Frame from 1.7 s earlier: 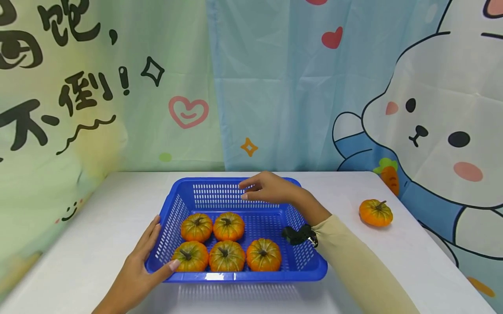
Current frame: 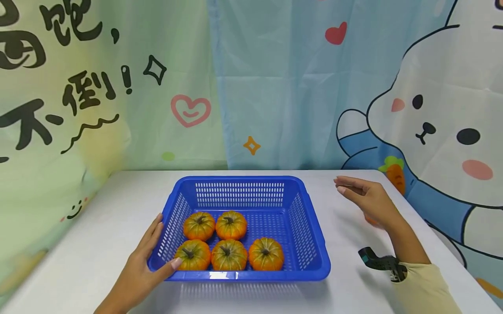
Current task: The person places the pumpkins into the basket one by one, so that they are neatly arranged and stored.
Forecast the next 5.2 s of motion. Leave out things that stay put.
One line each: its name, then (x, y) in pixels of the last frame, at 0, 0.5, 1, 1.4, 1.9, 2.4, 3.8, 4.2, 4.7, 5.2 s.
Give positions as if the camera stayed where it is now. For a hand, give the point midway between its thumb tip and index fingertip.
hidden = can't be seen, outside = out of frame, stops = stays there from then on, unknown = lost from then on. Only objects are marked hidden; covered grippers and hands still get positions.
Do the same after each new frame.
small orange pumpkin: (381, 213) (381, 213) (381, 213) (381, 213) (380, 213) (379, 210) (331, 202) (329, 192) (319, 180) (303, 182)
right hand: (341, 183) (370, 180) (400, 180) (397, 194) (388, 201) (391, 201) (339, 192) (337, 183) (328, 172) (311, 172)

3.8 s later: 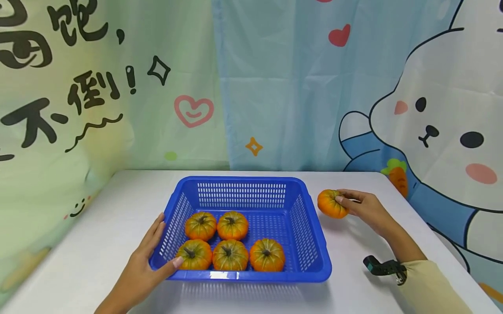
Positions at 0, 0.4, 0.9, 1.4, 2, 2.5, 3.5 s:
small orange pumpkin: (333, 203) (331, 193) (321, 182) (306, 183) (282, 188) (269, 191) (260, 214)
right hand: (341, 193) (339, 185) (330, 173) (313, 173) (288, 178) (276, 181) (263, 204)

